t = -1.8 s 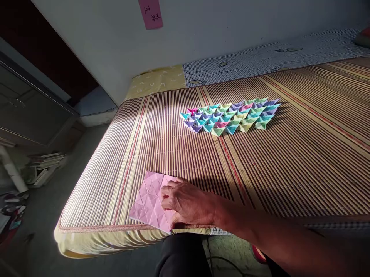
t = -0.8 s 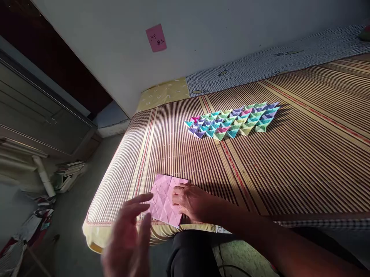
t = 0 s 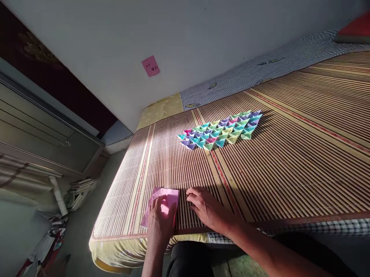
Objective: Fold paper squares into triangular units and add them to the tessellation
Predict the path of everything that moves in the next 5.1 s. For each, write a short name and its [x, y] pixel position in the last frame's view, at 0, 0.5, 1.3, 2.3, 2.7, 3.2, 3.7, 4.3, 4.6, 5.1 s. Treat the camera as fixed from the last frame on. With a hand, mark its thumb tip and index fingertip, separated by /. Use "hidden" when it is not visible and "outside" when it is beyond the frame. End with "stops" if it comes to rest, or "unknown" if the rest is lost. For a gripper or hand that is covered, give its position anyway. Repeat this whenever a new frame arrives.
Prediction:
pink creased paper square: [163, 203] [163, 203] [163, 203] [165, 209] [161, 210] [197, 192] [212, 162] [190, 162] [181, 156] [187, 162]
right hand: [192, 206]/[189, 209] [193, 206]/[188, 207] [193, 206]/[190, 210] [185, 237]/[178, 233] [184, 229]/[175, 224] [205, 177]/[203, 183] [225, 159]/[223, 163] [210, 158]/[216, 166] [201, 154]/[203, 159] [202, 157]/[204, 148]

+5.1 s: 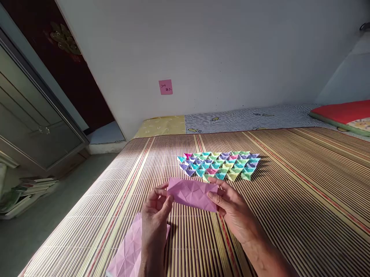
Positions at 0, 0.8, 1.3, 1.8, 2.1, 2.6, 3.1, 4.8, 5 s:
pink creased paper square: [193, 194] [182, 193] [185, 188] [193, 190] [197, 193] [198, 194] [198, 192] [210, 204] [208, 205]
left hand: [171, 193]/[167, 193] [185, 193]/[180, 197] [193, 196]/[190, 196] [198, 198]/[195, 199] [188, 194]/[190, 194] [194, 195]/[187, 192] [199, 197]/[197, 199] [199, 194]/[199, 185] [208, 201]/[203, 187]
right hand: [209, 191]/[208, 180] [214, 199]/[199, 187] [205, 194]/[208, 203] [202, 196]/[203, 200] [205, 196]/[202, 198] [218, 185]/[210, 178] [206, 198]/[213, 209] [209, 194]/[207, 198] [211, 194]/[206, 196]

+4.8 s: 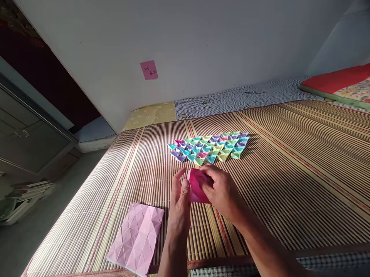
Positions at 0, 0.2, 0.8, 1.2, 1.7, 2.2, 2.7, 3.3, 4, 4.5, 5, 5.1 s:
pink creased paper square: [198, 186] [197, 188] [190, 185] [196, 178] [199, 183] [202, 187] [199, 190] [195, 192] [184, 185] [190, 193] stops
left hand: [186, 178]/[188, 170] [196, 184]/[191, 171] [190, 186]/[187, 173] [195, 183]/[186, 169] [194, 181]/[194, 184] [205, 187]/[201, 193] [203, 188]/[193, 178] [190, 188]/[193, 185] [177, 179]/[181, 180] [182, 180]/[188, 185] [191, 186]/[189, 194] [191, 187]/[189, 196]
right hand: [197, 177]/[195, 181] [199, 177]/[194, 179] [199, 176]/[200, 179] [201, 173]/[206, 178] [196, 178]/[201, 183] [199, 171]/[208, 185] [196, 173]/[203, 183] [195, 181]/[207, 193] [197, 174]/[193, 168] [194, 184]/[193, 189] [194, 183]/[203, 192] [194, 183]/[201, 191]

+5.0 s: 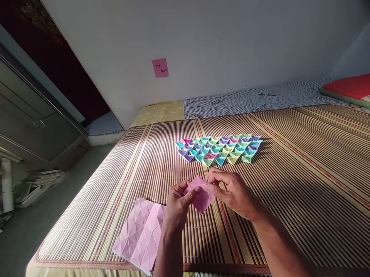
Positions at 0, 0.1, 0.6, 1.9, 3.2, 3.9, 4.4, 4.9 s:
pink creased paper square: [200, 194] [200, 195] [201, 195] [202, 197] [200, 192] [207, 194] [214, 201] [207, 191]
left hand: [200, 186]/[197, 194] [200, 187]/[197, 196] [208, 189]/[202, 197] [205, 185]/[204, 190] [199, 182]/[199, 190] [213, 190]/[204, 197] [209, 194]/[205, 195] [205, 186]/[202, 190]
right hand: [204, 183]/[212, 193] [203, 184]/[210, 192] [205, 184]/[210, 190] [202, 182]/[209, 191] [200, 182]/[211, 192] [204, 177]/[205, 184] [205, 184]/[208, 192] [203, 183]/[210, 188]

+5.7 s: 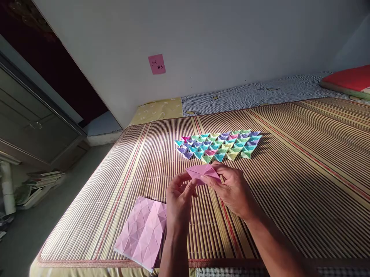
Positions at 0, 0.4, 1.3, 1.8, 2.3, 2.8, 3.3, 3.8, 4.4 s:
pink creased paper square: [203, 174] [199, 180] [197, 181] [196, 176] [198, 177] stops
left hand: [198, 178]/[195, 176] [199, 180]/[195, 185] [202, 183]/[197, 186] [200, 182]/[198, 187] [200, 179]/[196, 184] [200, 179]/[195, 185] stops
right hand: [202, 175]/[200, 178] [201, 182]/[204, 188] [203, 179]/[209, 188] [204, 178]/[208, 186] [204, 177]/[213, 187] [205, 177]/[213, 188] [204, 176]/[213, 188] [202, 174]/[210, 184] [202, 174]/[209, 184]

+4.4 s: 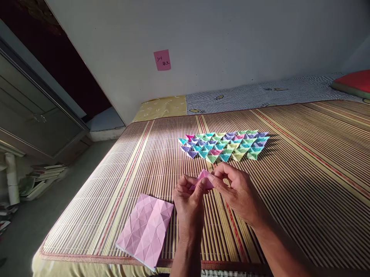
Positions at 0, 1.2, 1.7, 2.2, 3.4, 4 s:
pink creased paper square: [203, 179] [205, 182] [205, 179] [197, 178] [215, 186] [203, 186]
left hand: [207, 177]/[201, 187] [217, 180]/[211, 180] [207, 177]/[204, 184] [197, 175]/[195, 183] [212, 181]/[208, 184] [198, 174]/[197, 185]
right hand: [209, 174]/[217, 185] [211, 173]/[213, 185] [207, 179]/[214, 188] [215, 175]/[224, 185] [208, 187]/[210, 192] [210, 173]/[213, 183]

